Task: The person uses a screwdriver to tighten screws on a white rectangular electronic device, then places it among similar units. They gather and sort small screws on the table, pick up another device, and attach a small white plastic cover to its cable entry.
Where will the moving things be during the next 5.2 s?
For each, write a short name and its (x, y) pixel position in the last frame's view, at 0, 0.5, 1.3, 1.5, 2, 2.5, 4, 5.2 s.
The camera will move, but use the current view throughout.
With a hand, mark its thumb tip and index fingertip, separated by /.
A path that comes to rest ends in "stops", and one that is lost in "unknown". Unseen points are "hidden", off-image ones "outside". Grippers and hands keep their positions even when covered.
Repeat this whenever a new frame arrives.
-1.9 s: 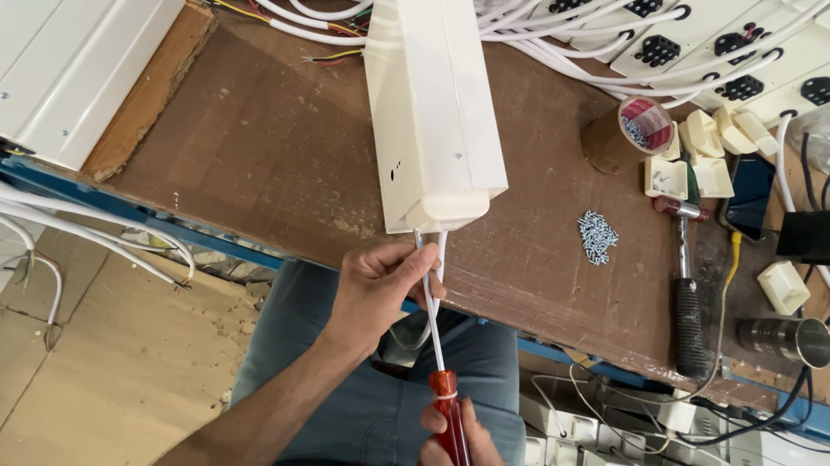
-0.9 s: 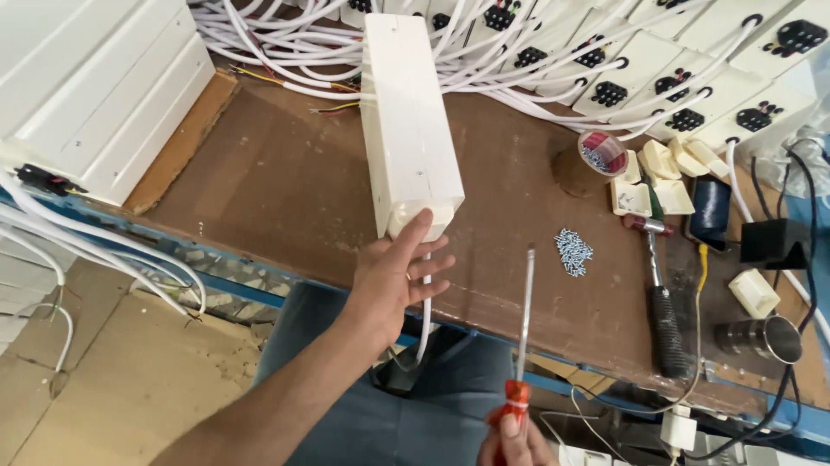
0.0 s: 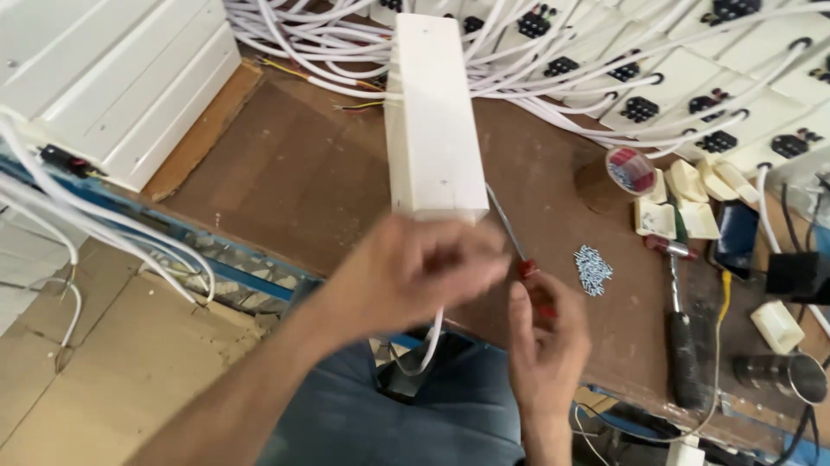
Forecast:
white rectangular electronic device: (436, 119) (423, 133) (459, 137) (469, 138) (481, 126) (478, 93) (435, 92) (452, 109)
left hand: (494, 277)/(497, 254) (492, 132)/(488, 117) (522, 141)/(518, 129) (521, 138)/(517, 130) (473, 140)/(484, 124) (409, 188)/(405, 157) (400, 193)/(396, 182) (393, 196)/(386, 181)
right hand: (519, 287)/(532, 273) (440, 228)/(430, 257) (488, 214)/(472, 237) (487, 216)/(471, 245) (482, 205)/(493, 231) (436, 191)/(482, 93) (416, 221)/(469, 188) (427, 162)/(517, 86)

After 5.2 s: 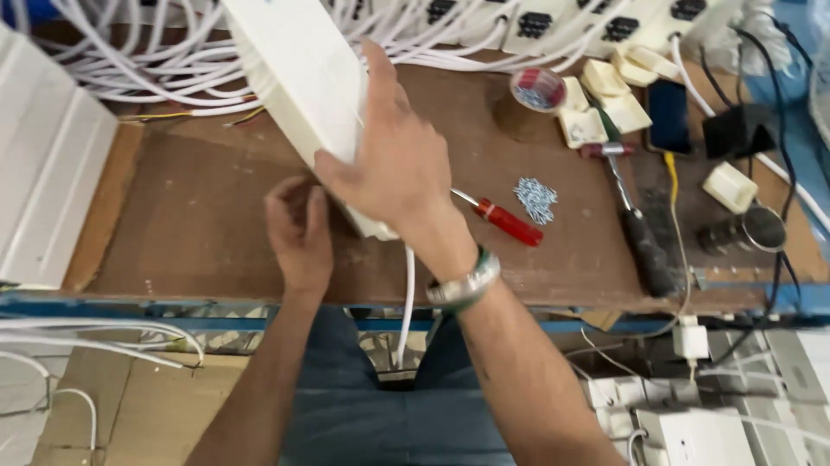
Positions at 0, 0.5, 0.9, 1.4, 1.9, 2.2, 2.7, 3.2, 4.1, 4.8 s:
white rectangular electronic device: (309, 97) (471, 225) (557, 254) outside outside outside outside outside outside outside
right hand: (325, 153)/(379, 40) (440, 294)/(499, 232) (502, 325)/(548, 260) outside outside outside outside outside (637, 453)/(620, 451) (632, 420)/(632, 409)

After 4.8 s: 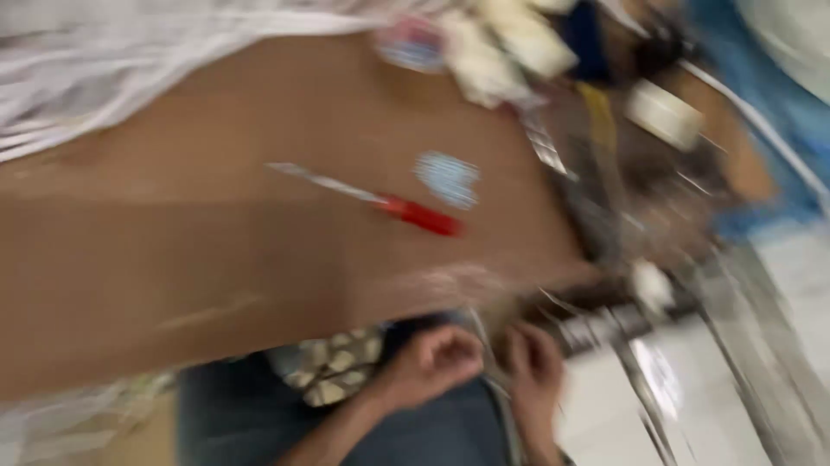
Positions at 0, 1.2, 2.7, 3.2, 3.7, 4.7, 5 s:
left hand: (471, 369)/(476, 356) (162, 410)/(168, 407) unknown
right hand: (516, 338)/(518, 327) (172, 269)/(169, 256) (445, 389)/(450, 398) (432, 333)/(430, 324) (400, 290)/(408, 294) (176, 285)/(186, 277) (185, 286)/(198, 279)

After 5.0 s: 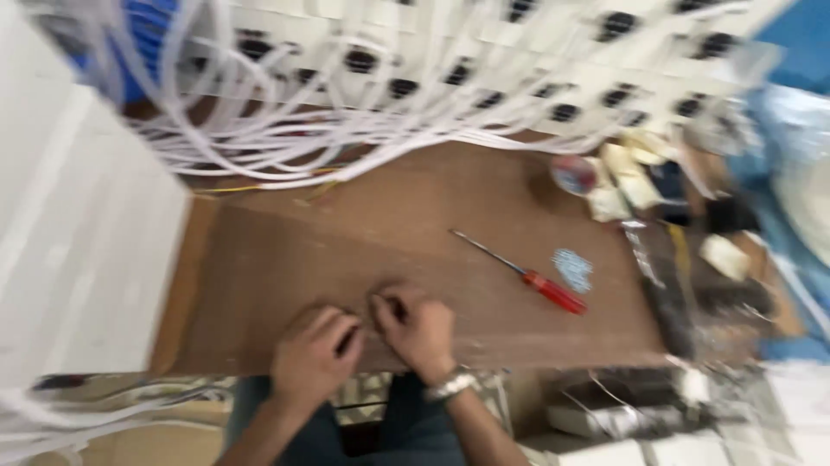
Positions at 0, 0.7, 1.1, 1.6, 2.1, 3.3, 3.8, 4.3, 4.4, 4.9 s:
red-handled screwdriver: (525, 274) (525, 274) (525, 274) (525, 274) (520, 280) (464, 264) stops
handful of small silver screws: (572, 269) (572, 269) (572, 269) (572, 269) (572, 269) hidden (545, 239) (362, 246) (363, 243) (378, 238)
left hand: (364, 331)/(358, 324) (358, 329)/(354, 324) (358, 330)/(353, 327) (359, 328)/(353, 327) (382, 281)/(375, 275) (385, 294)/(381, 292) (365, 253)/(374, 249) (358, 227)/(377, 222) (359, 225)/(378, 220) (382, 230)/(389, 221)
right hand: (377, 298)/(384, 294) (379, 309)/(386, 304) (377, 310)/(385, 305) (485, 295)/(487, 288) (538, 308)/(548, 280) (555, 274)/(541, 255) (526, 235)/(528, 225) (404, 237)/(401, 226) (441, 242)/(438, 233) (547, 287)/(544, 281)

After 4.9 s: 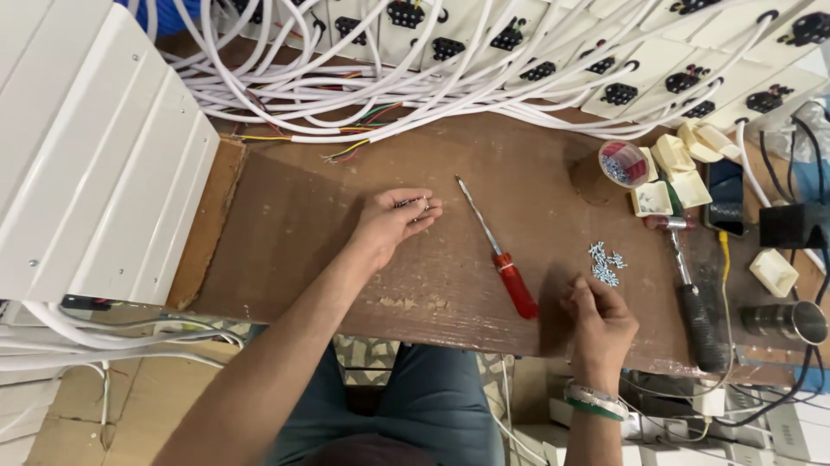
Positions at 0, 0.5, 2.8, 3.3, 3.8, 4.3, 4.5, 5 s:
handful of small silver screws: (415, 205) (416, 196) (413, 164) (410, 169) (404, 171) (408, 173) stops
black smartphone with yellow cable: (724, 197) (724, 197) (733, 181) (718, 236) (705, 257) (710, 262) (711, 264) (711, 269)
left hand: (421, 200)/(429, 192) (432, 203)/(430, 202) (422, 180)/(423, 178) stops
right hand: (582, 282)/(580, 276) (605, 281)/(602, 277) (711, 184)/(732, 191) (695, 245)/(766, 236) (680, 277)/(745, 265) (697, 292)/(732, 297) (683, 297)/(722, 295) (688, 300)/(725, 302)

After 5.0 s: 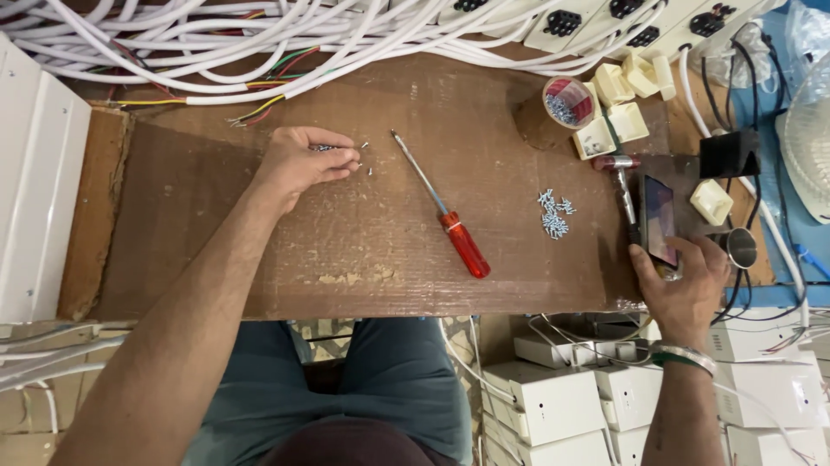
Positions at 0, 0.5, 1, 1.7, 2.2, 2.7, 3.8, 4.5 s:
handful of small silver screws: (324, 149) (328, 152) (327, 154) (329, 149) (333, 165) (381, 202) (406, 201) hidden
left hand: (346, 152)/(349, 148) (348, 155)/(350, 150) (351, 157)/(351, 152) (350, 152)/(353, 148) (300, 128)/(341, 137) (360, 143)/(367, 129) (382, 186)/(379, 169) (374, 196)/(389, 192)
right hand: (636, 253)/(670, 251) (639, 261)/(670, 252) (645, 257)/(672, 251) (650, 278)/(677, 273) (414, 187)/(391, 180) (399, 183)/(375, 170) (407, 204)/(401, 178) (399, 222)/(400, 204)

